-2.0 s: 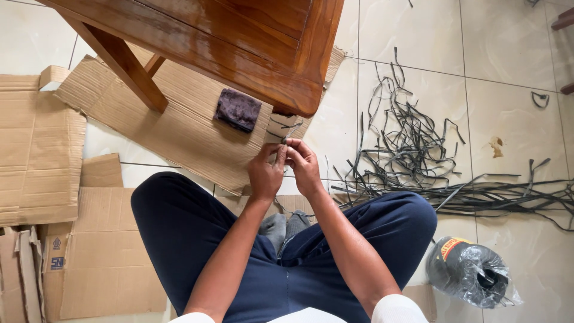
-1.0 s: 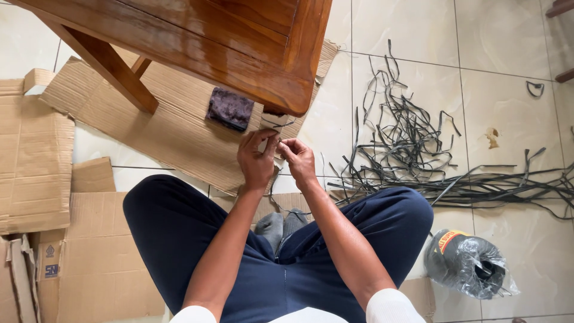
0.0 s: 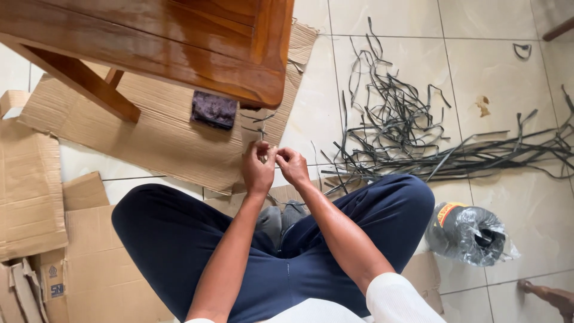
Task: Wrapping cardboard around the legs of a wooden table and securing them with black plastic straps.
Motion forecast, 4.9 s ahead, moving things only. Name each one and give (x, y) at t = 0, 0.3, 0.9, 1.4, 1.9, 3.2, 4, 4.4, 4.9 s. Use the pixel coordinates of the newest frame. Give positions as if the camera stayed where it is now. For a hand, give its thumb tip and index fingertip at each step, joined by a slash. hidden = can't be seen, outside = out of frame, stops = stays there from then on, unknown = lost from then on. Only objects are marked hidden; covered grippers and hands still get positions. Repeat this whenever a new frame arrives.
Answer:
black plastic strap: hidden hidden (366, 139) (362, 143) (280, 144) (266, 162) (269, 120) (258, 125) (260, 130)
left hand: (273, 148)/(265, 144) (295, 163)/(289, 160) (305, 169)/(300, 164) (307, 169)/(301, 165) (279, 154)/(283, 160) (260, 154)/(260, 160) (226, 115)/(221, 102) (239, 117)/(240, 114) (222, 127)/(224, 134)
right hand: (275, 155)/(277, 154) (304, 147)/(307, 145) (357, 138)/(367, 138) (362, 143)/(363, 141) (284, 168)/(284, 168) (273, 166)/(275, 166) (270, 112)/(270, 108) (262, 115)/(268, 119) (271, 132)/(270, 133)

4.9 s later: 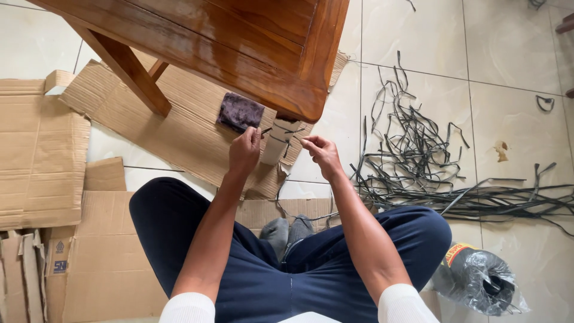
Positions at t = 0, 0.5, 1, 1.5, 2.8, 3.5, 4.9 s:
black plastic strap: (294, 137) (294, 142) (295, 148) (286, 158) (280, 157) (285, 160) (281, 154)
left hand: (260, 130)/(259, 136) (256, 143)/(258, 150) (272, 158)/(274, 159) (281, 160)/(279, 164) (282, 160)/(283, 159) stops
right hand: (304, 141)/(302, 141) (305, 149)/(303, 152) (304, 151)/(298, 162) (293, 161)/(289, 171) (289, 166)/(288, 163) (298, 162)/(291, 168) (283, 155)/(285, 152)

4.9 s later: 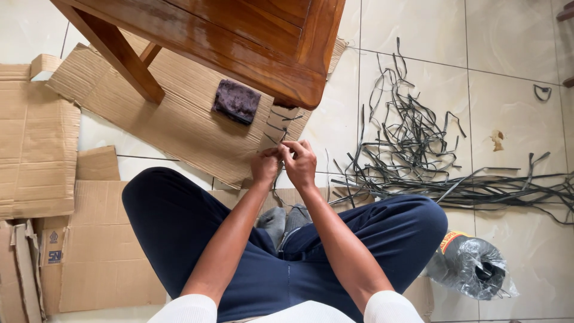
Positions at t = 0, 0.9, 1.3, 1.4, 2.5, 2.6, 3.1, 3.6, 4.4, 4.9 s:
right hand: (281, 145)/(283, 142) (289, 146)/(289, 150) (295, 144)/(288, 158) (295, 143)/(290, 159) (295, 148)/(291, 158) (294, 148)/(290, 159) (292, 150)/(292, 147) (294, 147)/(290, 158) (292, 149)/(291, 145) (291, 148)/(290, 146)

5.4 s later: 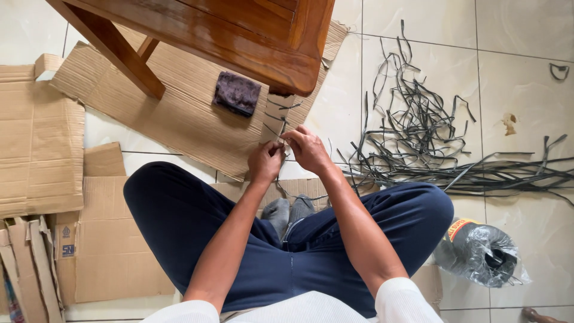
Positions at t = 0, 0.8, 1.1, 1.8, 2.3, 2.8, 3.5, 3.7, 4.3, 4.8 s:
left hand: (282, 148)/(280, 146) (276, 137)/(273, 135) (266, 133)/(271, 135) (275, 139)/(275, 134) (276, 138)/(273, 135) (270, 138)/(266, 138) (271, 142)/(269, 139) (273, 144)/(272, 140) (276, 140)/(272, 138) (269, 131)/(270, 134)
right hand: (289, 140)/(284, 136) (281, 138)/(281, 135) (282, 136)/(281, 134) (280, 136)/(278, 134) (285, 134)/(286, 132) (288, 126)/(291, 125) (286, 131)/(285, 131) (286, 134)/(283, 131) (279, 139)/(277, 133) (279, 136)/(278, 133)

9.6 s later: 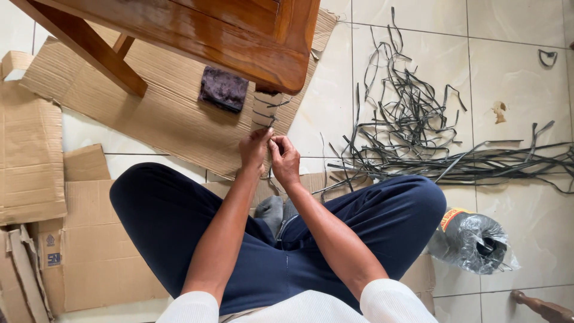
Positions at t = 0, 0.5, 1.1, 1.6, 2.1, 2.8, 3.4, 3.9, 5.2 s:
wooden table: (206, 31) (206, 31) (206, 31) (208, 31) (199, 18) (220, 23) (215, 28) stops
black plastic strap: (270, 128) (269, 128) (242, 119) stops
black plastic strap: hidden hidden hidden hidden hidden hidden hidden (356, 129) (334, 120)
left hand: (271, 131)/(270, 132) (268, 130)/(268, 130) (217, 86)/(197, 72) (210, 43)/(203, 32) (176, 10)/(180, 8) (170, 21)/(162, 12) (245, 131)/(248, 138) (302, 160)/(297, 158) (297, 153)/(295, 150)
right hand: (271, 141)/(271, 142) (269, 141)/(271, 142) (319, 96)/(311, 94) (296, 21)/(292, 16) outside/(271, 22) (276, 28)/(266, 25) (298, 129)/(302, 138) (343, 133)/(349, 132) (338, 121)/(337, 123)

